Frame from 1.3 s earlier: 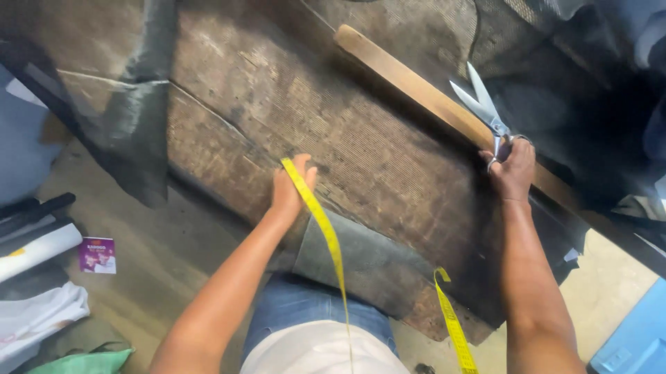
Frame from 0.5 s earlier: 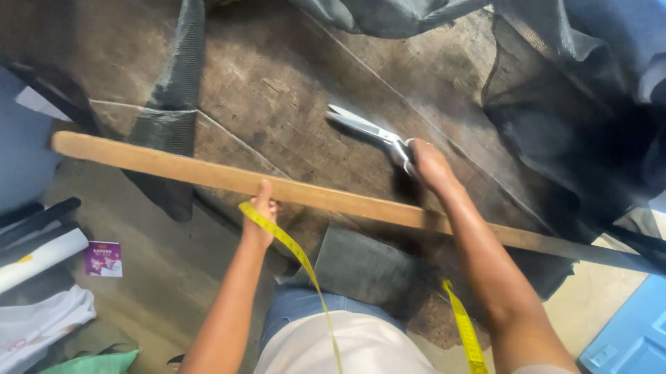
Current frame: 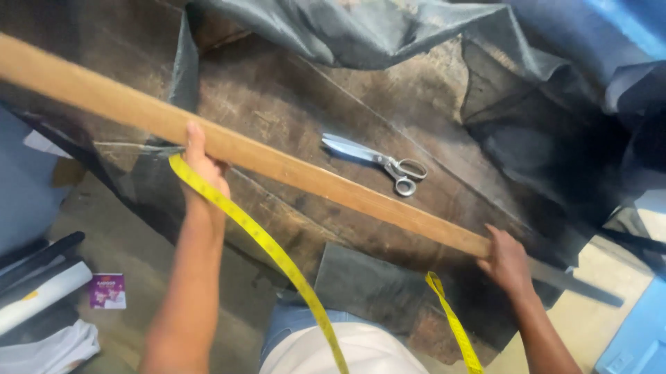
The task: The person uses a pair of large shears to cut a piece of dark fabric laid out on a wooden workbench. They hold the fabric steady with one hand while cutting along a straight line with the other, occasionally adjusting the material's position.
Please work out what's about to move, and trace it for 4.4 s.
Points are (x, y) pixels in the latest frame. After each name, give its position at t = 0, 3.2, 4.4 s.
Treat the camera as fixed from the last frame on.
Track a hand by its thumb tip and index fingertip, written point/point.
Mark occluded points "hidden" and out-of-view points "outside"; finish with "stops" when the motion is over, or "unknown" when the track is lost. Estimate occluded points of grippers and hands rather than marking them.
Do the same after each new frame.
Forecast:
left hand: (191, 123)/(201, 128) (312, 126)/(308, 115) (275, 219)/(255, 202)

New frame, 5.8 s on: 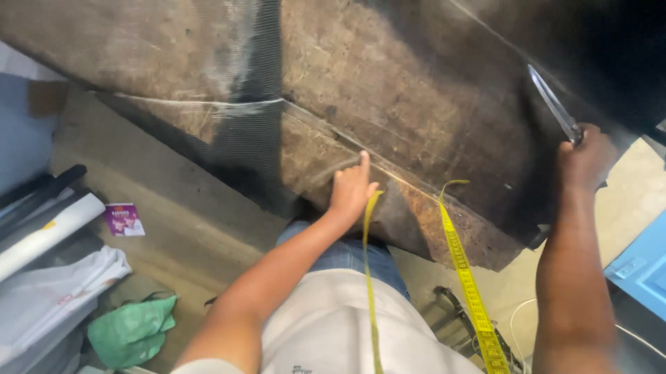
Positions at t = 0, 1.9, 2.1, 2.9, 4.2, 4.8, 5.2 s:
large metal shears: (565, 118) (463, 112) (457, 117) (466, 113) (449, 166) (396, 169) (400, 163)
dark sheer mesh fabric: (437, 88) hidden hidden (343, 64) (441, 78) (456, 82) (454, 85)
right hand: (568, 143)/(578, 126) (450, 128)/(483, 121) (445, 130)/(480, 126) (451, 130)/(484, 125) (459, 201)/(476, 197) (416, 201)/(436, 191) (416, 193)/(431, 186)

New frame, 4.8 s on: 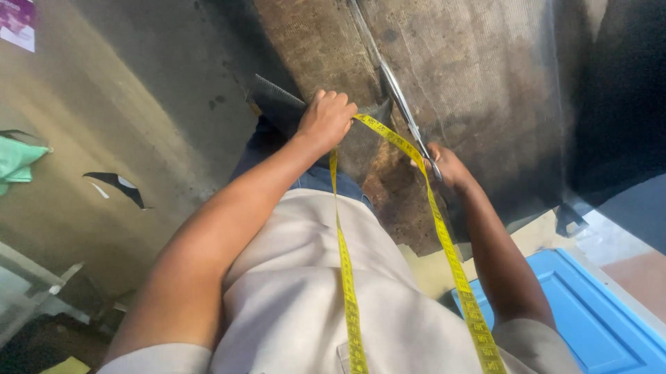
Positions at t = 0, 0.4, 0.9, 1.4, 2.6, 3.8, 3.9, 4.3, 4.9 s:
large metal shears: (411, 125) (408, 124) (405, 122) (398, 106) (382, 73) (376, 53) (374, 52) (360, 19) (356, 12)
dark sheer mesh fabric: (479, 83) (476, 85) (478, 85) (476, 81) (464, 69) (464, 62) (464, 61) (463, 55) (462, 48)
left hand: (350, 122)/(348, 116) (350, 122)/(346, 120) (351, 122)/(344, 124) (348, 125)/(342, 129) (345, 131)/(342, 132) (343, 138)/(341, 135) (344, 138)/(339, 135) (339, 133)/(336, 137) (338, 136)/(335, 140)
right hand: (409, 163)/(428, 163) (405, 158)/(419, 159) (410, 164)/(417, 165) (392, 136)/(407, 139) (373, 106)/(392, 111) (359, 79)/(383, 87) (358, 81)/(383, 87) (343, 44)/(382, 47) (336, 36)/(375, 39)

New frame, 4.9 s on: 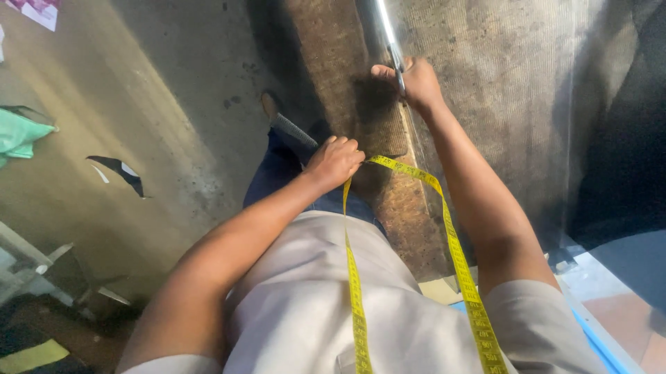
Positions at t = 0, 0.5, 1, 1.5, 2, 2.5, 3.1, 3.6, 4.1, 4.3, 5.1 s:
large metal shears: (393, 49) (385, 21) outside outside outside outside outside outside outside outside outside
dark sheer mesh fabric: (491, 96) (495, 89) (498, 83) (496, 77) (490, 61) (499, 36) (498, 7) (498, 7) (498, 7) (498, 7) outside
left hand: (357, 160)/(353, 164) (356, 163)/(354, 164) (355, 162)/(350, 166) (356, 163)/(350, 165) (356, 167)/(353, 163) (366, 163)/(354, 148) (242, 80)/(246, 75) outside outside outside outside
right hand: (370, 68)/(409, 76) (361, 45)/(399, 53) (347, 1)/(390, 13) outside/(377, 8) outside outside outside outside outside/(381, 3) (363, 9)/(381, 18) (353, 4)/(363, 13)

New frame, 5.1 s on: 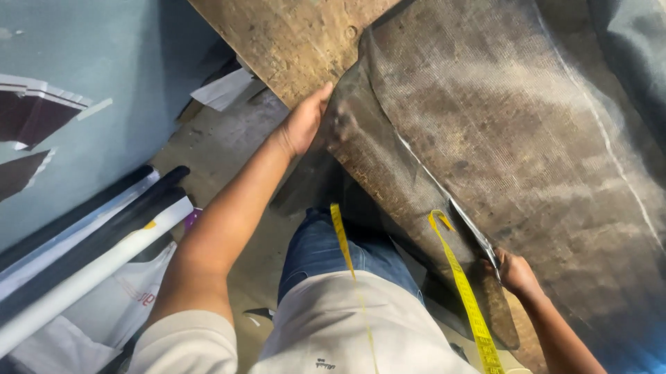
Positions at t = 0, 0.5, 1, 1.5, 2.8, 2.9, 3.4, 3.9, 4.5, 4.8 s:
large metal shears: (482, 241) (484, 239) (484, 236) (483, 235) (473, 221) (472, 219) (463, 208) (461, 205) (452, 196) (450, 194)
dark sheer mesh fabric: (531, 182) (546, 187) (552, 198) (561, 201) (554, 194) (553, 193) (553, 188) (552, 188) (545, 186) (545, 183)
left hand: (331, 85)/(350, 104) (322, 82)/(310, 87) (398, 153)/(378, 119) (399, 175)/(367, 131) stops
right hand: (483, 264)/(490, 263) (486, 263)/(492, 261) (486, 259)/(494, 257) (492, 261)/(494, 258) (475, 250)/(490, 249) (475, 250)/(484, 245) (463, 239)/(475, 237) (460, 235)/(484, 238) (447, 221)/(470, 225) (444, 217)/(469, 220)

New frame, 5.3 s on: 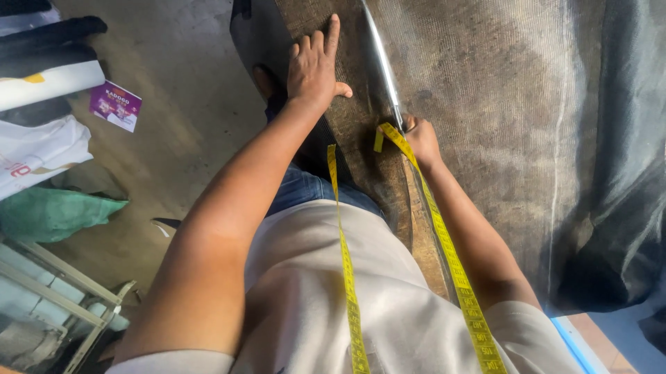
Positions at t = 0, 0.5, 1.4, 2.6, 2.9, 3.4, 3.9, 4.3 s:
large metal shears: (393, 100) (387, 80) (380, 55) (365, 17) (363, 13) outside (387, 32) (480, 127)
dark sheer mesh fabric: (491, 130) (491, 130) (491, 123) (491, 109) (492, 108) (495, 104) (496, 105) (489, 136)
left hand: (354, 91)/(334, 16) (354, 93)/(335, 16) (353, 94)/(336, 18) (352, 96)/(334, 18) (352, 98)/(334, 19) (355, 98)/(334, 27) (353, 96)/(337, 19) (353, 86)/(342, 30)
right hand: (379, 129)/(389, 130) (372, 110)/(394, 120) (363, 86)/(402, 92) (344, 46)/(372, 59) (342, 43)/(364, 50) (336, 16)/(360, 32) (369, 70)/(394, 67) (453, 149)/(466, 158)

